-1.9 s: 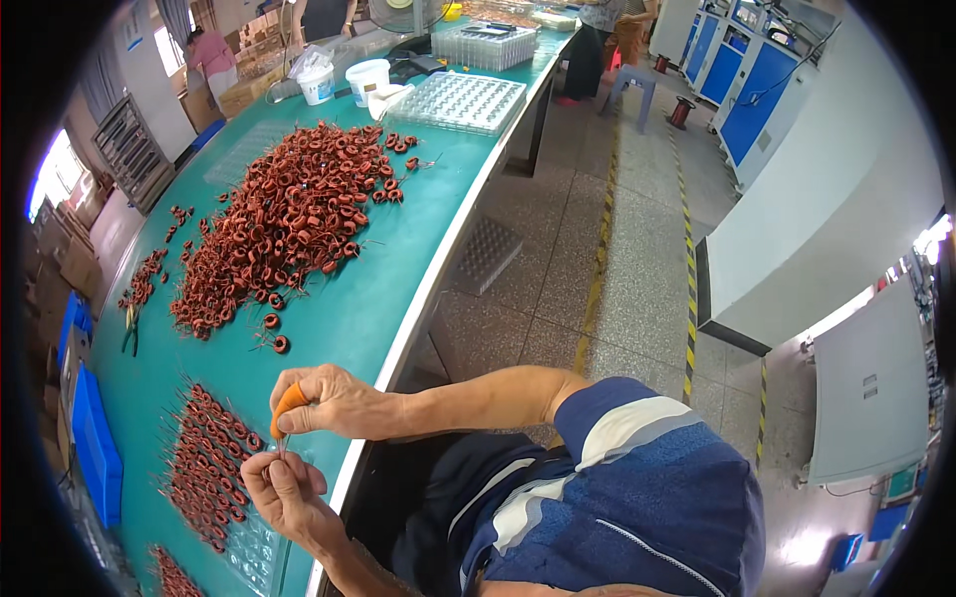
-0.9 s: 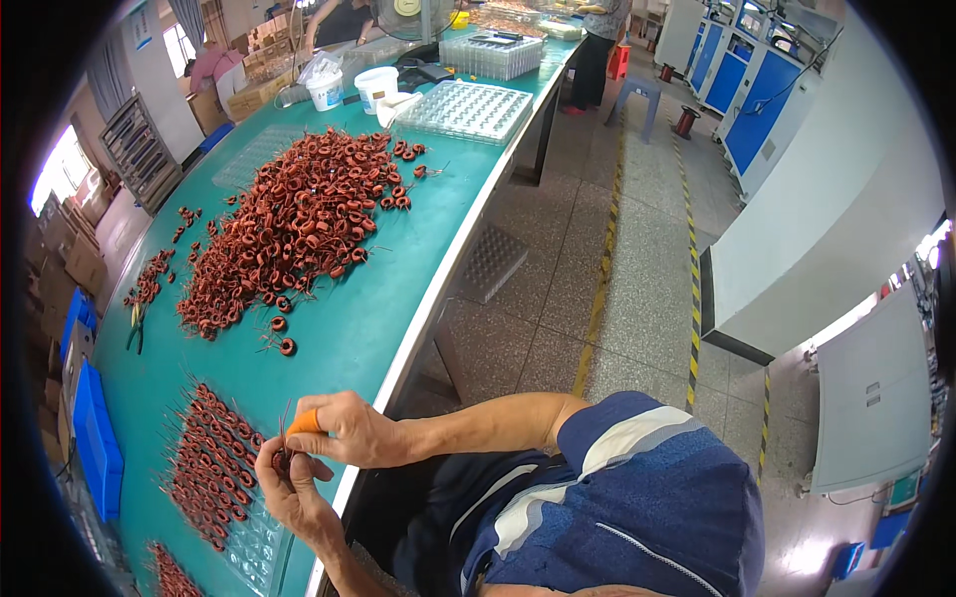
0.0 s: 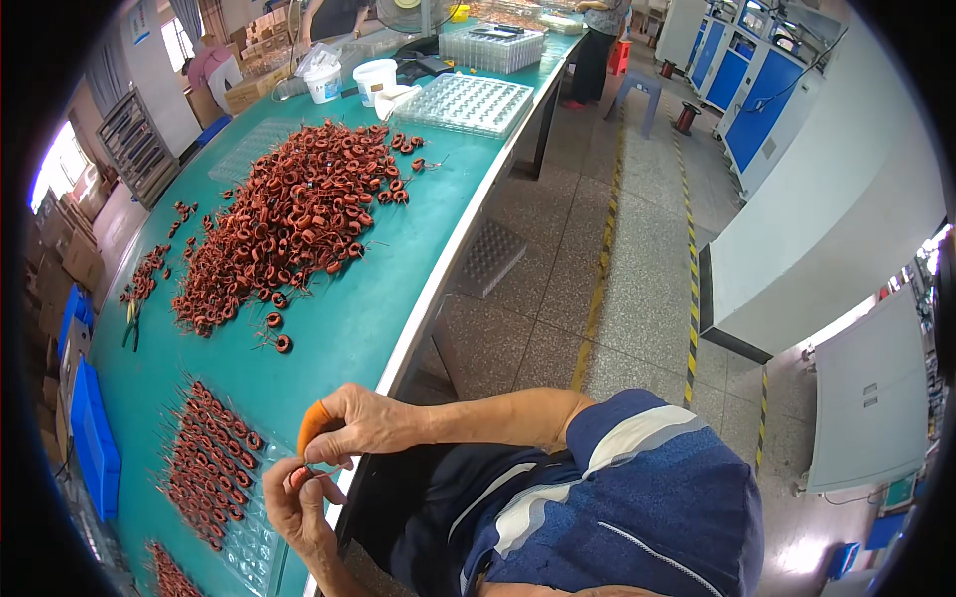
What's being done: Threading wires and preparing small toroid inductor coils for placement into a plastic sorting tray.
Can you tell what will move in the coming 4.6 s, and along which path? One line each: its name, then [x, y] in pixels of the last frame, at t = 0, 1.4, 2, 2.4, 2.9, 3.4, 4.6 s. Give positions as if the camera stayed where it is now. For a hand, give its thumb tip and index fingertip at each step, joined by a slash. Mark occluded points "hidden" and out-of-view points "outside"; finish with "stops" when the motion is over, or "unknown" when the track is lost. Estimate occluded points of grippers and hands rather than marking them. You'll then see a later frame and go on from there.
copper-wound toroid coil: [300, 479] [297, 480] [320, 490] [298, 501] [305, 492] [312, 499] [224, 517]
copper-wound toroid coil: [282, 343] [282, 343] [282, 343] [282, 343] [282, 343] [282, 343] [282, 314]
left hand: [309, 477]/[298, 457] [313, 460]/[318, 450] [357, 480]/[331, 464] [331, 483]/[318, 463] [317, 487]/[320, 470] [327, 483]/[321, 467] [222, 515]/[218, 512]
right hand: [307, 457]/[312, 456] [332, 434]/[325, 409] [335, 448]/[347, 453] [330, 453]/[339, 451] [323, 469]/[309, 451] [318, 446]/[321, 454] [291, 320]/[280, 314]

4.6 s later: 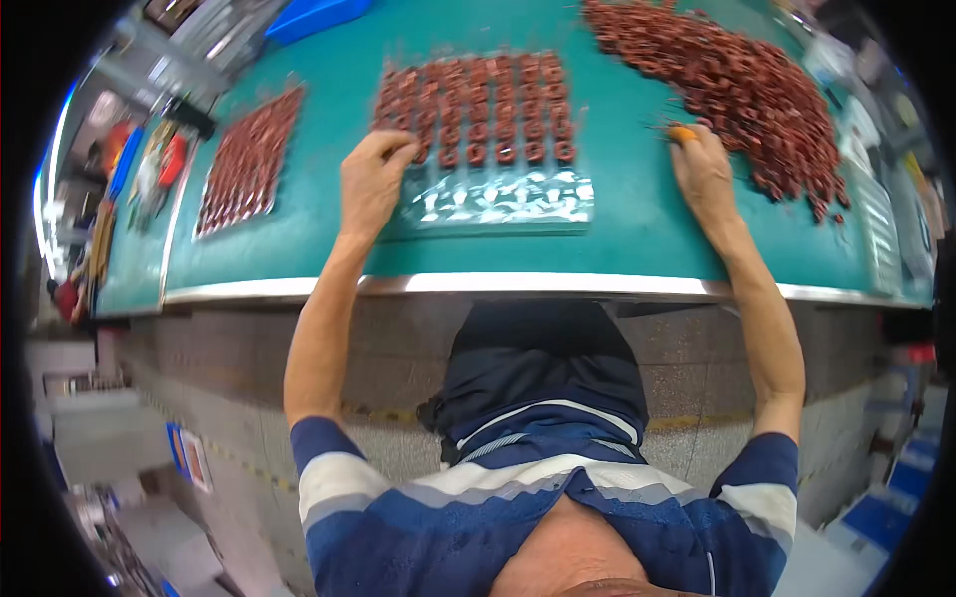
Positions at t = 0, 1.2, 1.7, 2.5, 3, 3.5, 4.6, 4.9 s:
copper-wound toroid coil: [677, 136] [583, 234] [581, 252] [585, 273] [624, 285] [601, 279] [602, 277] [600, 290]
left hand: [413, 148]/[410, 142] [553, 220]/[583, 208] [589, 256]/[593, 231] [599, 274]/[614, 247] [630, 286]/[635, 279] [615, 276]/[617, 276] [608, 289]/[612, 259] [608, 302]/[612, 274]
right hand: [675, 147]/[673, 133] [602, 243]/[619, 213] [610, 247]/[592, 237] [626, 251]/[611, 249] [655, 278]/[661, 278] [646, 282]/[646, 281] [641, 284]/[634, 280] [648, 277]/[629, 279]

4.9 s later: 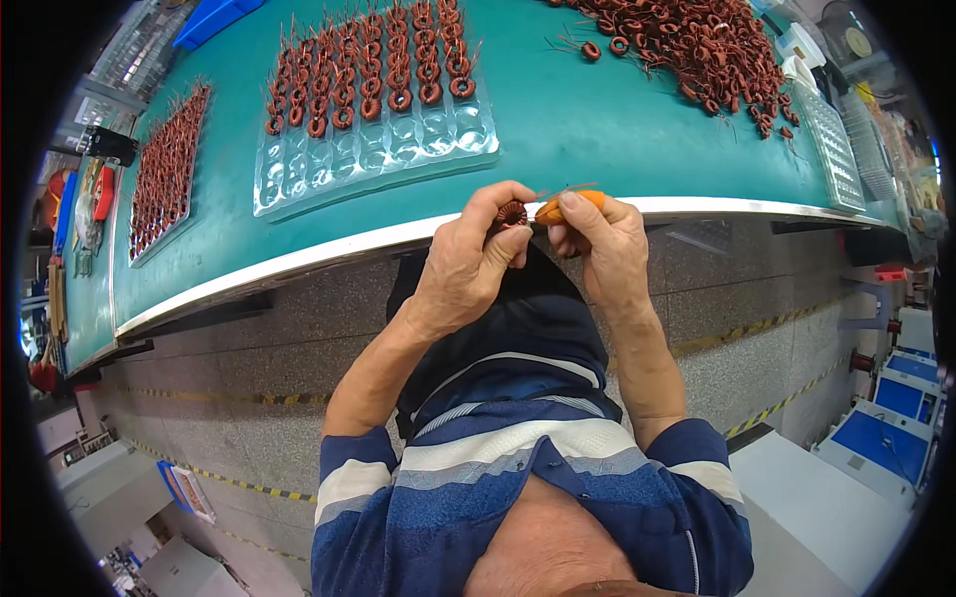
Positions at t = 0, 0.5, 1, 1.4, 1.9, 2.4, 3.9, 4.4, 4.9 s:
copper-wound toroid coil: [511, 216] [514, 231] [500, 212] [530, 198] [521, 222] [492, 186] [270, 146] [290, 143] [296, 135]
copper-wound toroid coil: [590, 51] [590, 51] [590, 51] [590, 51] [590, 51] [590, 51] [590, 51] [573, 48] [541, 76]
left hand: [525, 230]/[526, 198] [518, 226]/[529, 211] [511, 215]/[518, 203] [536, 208]/[530, 182] [525, 238]/[510, 200] [503, 190]/[509, 148] [273, 135]/[276, 132] [291, 131]/[288, 127] [487, 94]/[500, 69]
right hand: [569, 196]/[549, 202] [558, 211]/[546, 214] [574, 193]/[566, 185] [565, 185]/[548, 203] [547, 205]/[546, 209] [530, 181]/[527, 162] [602, 71]/[620, 44] [568, 60]/[576, 49] [537, 82]/[561, 52]

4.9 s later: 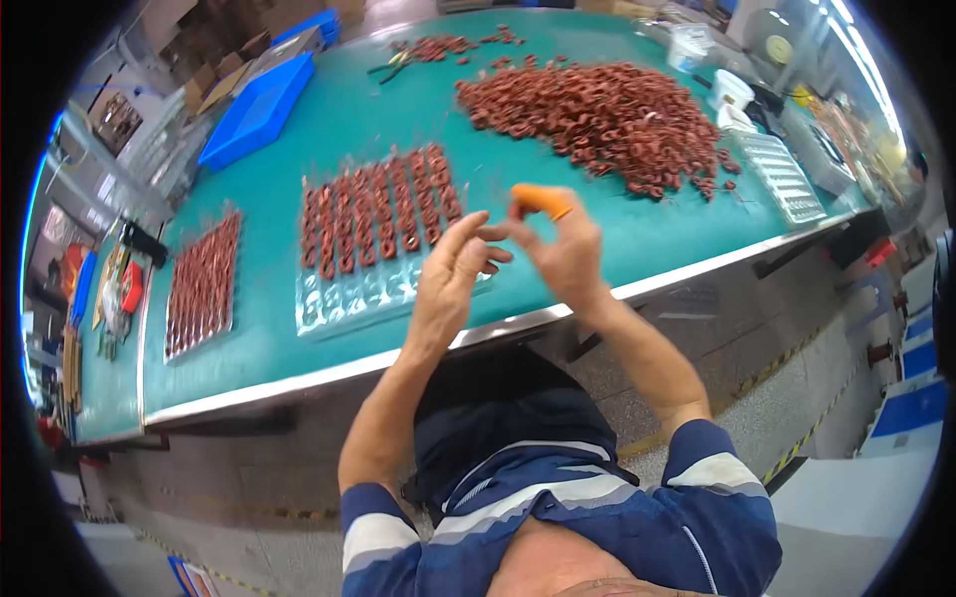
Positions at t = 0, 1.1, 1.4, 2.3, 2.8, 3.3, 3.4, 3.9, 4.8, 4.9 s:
copper-wound toroid coil: [511, 221] [471, 293] [491, 283] [504, 280] [474, 266] [465, 300] [476, 309] [468, 313] [472, 302] [478, 297]
left hand: [476, 241]/[482, 217] [483, 296]/[483, 270] [493, 285]/[497, 263] [516, 273]/[521, 266] [496, 268]/[497, 246] [462, 291]/[476, 297] [464, 293]/[479, 301] [468, 305]/[475, 300] [473, 320]/[470, 292] [476, 312]/[468, 288]
right hand: [510, 224]/[522, 197] [506, 258]/[508, 251] [518, 280]/[531, 274] [572, 241]/[554, 248] [519, 256]/[501, 260] [502, 268]/[496, 267] [502, 272]/[496, 277] [499, 289]/[490, 286] [495, 282]/[492, 301] [496, 283]/[496, 296]

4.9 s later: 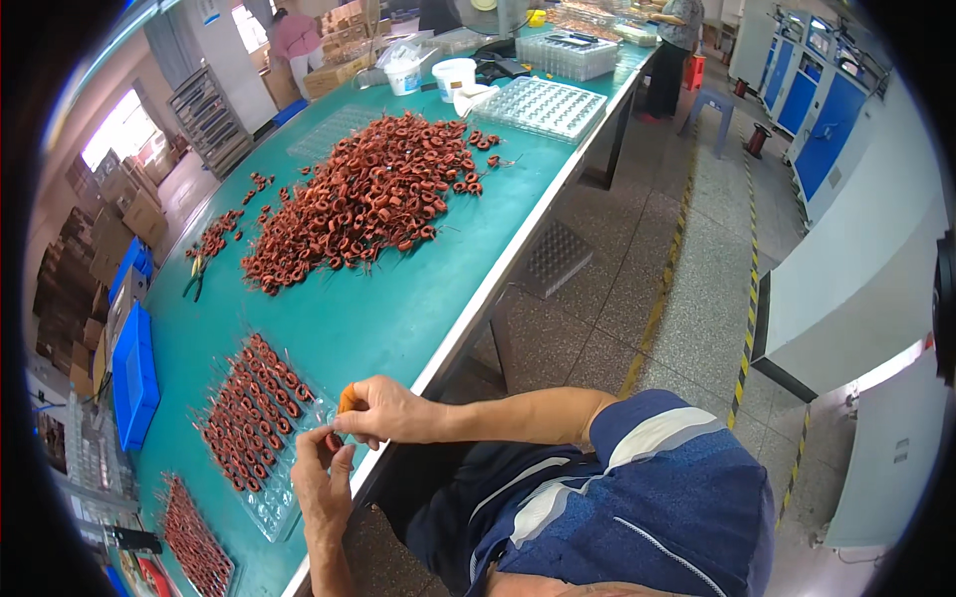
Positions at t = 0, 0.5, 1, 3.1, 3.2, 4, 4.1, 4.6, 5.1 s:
copper-wound toroid coil: [332, 442] [317, 424] [325, 420] [247, 502] stops
left hand: [345, 450]/[327, 437] [321, 422]/[309, 392] [316, 424]/[327, 413] [367, 580]/[377, 577] [382, 568]/[395, 568] [397, 514]/[400, 512] [396, 513]/[399, 510] [390, 508]/[393, 504] [381, 510]/[385, 504]
right hand: [331, 425]/[344, 430] [324, 395]/[317, 381] [327, 391]/[319, 371] [362, 283]/[357, 269] [355, 290]/[352, 281] [356, 293]/[358, 290] [354, 294]/[357, 291] [343, 303]/[346, 294] [338, 294]/[345, 284]

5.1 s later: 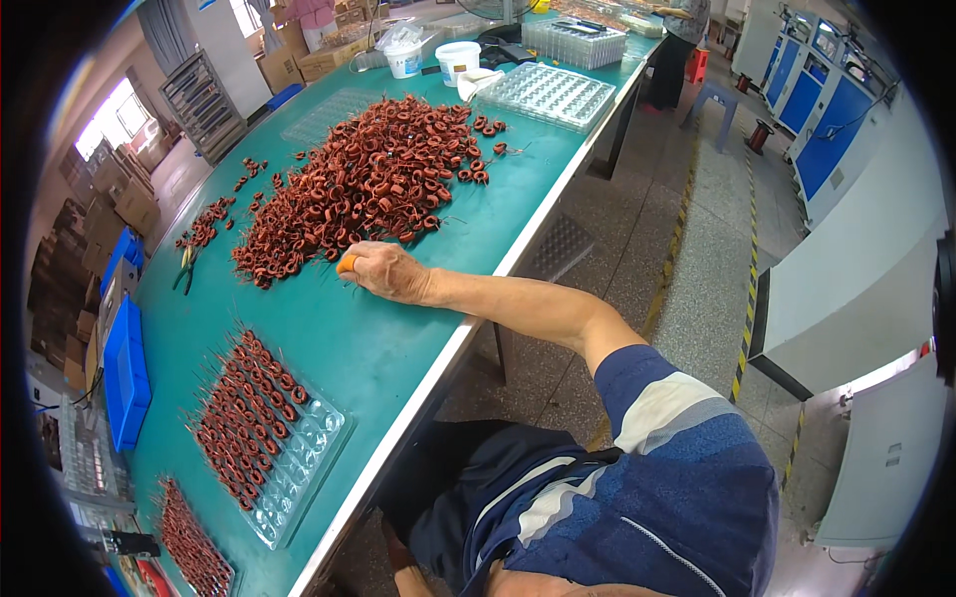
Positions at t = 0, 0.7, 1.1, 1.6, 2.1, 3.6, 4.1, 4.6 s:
copper-wound toroid coil: [351, 276] [354, 350] [325, 442] [344, 438] [333, 444] [337, 447] [345, 456] [365, 466]
left hand: [385, 506]/[389, 499] [403, 518]/[397, 510] [330, 441]/[314, 424] [327, 445]/[337, 421] [320, 438]/[327, 432] [319, 448]/[339, 432] [352, 449]/[347, 437] [357, 464]/[372, 454]
right hand: [343, 280]/[351, 269] [329, 307]/[330, 306] [317, 397]/[316, 387] [334, 427]/[336, 413] [336, 435]/[336, 424] [345, 418]/[340, 405] [352, 421]/[351, 422] [363, 443]/[358, 447]

